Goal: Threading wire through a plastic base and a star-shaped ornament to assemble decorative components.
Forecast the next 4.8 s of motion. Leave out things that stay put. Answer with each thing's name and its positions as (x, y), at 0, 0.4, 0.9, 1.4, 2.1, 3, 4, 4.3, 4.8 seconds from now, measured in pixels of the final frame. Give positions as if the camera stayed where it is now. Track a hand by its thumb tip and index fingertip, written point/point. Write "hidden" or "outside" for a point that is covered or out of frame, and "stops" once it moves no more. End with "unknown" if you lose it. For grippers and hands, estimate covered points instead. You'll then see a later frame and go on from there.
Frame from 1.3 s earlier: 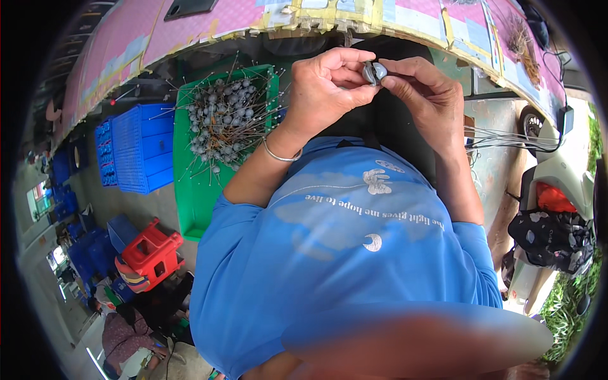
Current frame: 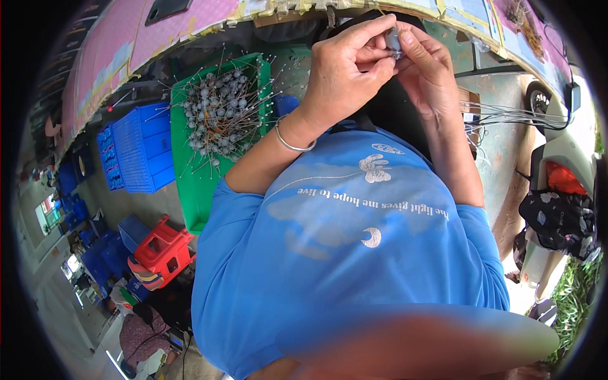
gray plastic ball with wire: (393, 43) (390, 42) (379, 74) (356, 75) (306, 74) hidden hidden hidden hidden
gray plastic half-shell base: hidden hidden hidden hidden hidden hidden outside (376, 51) (368, 28)
thin brown wire with white tips: hidden hidden hidden hidden hidden hidden hidden outside (363, 13)
left hand: (391, 61)/(397, 27) (388, 51)/(376, 27) (367, 88)/(359, 70) (349, 85)/(343, 73) (295, 89)/(287, 76) outside outside (376, 56)/(378, 38) (363, 34)/(368, 15)
right hand: (405, 37)/(383, 31) (413, 41)/(399, 28) (393, 83)/(386, 65) (373, 79)/(365, 66) (352, 59)/(338, 54) (383, 71)/(377, 69) (530, 32)/(526, 33) outside (394, 40)/(388, 44)

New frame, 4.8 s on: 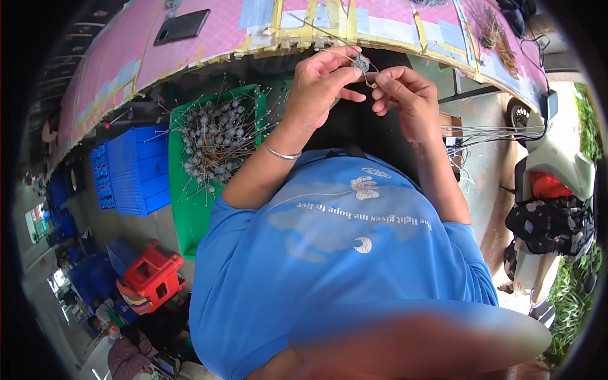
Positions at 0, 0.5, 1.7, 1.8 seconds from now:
gray plastic half-shell base: (361, 65) (371, 91) (360, 90) (362, 91)
thin brown wire with white tips: (357, 51) (376, 126) (384, 113) (386, 113)
left hand: (357, 71)/(361, 52) (362, 83)/(374, 78) (362, 101)/(364, 79) (363, 102)/(365, 80)
right hand: (384, 76)/(378, 80) (380, 82)/(372, 71) outside outside

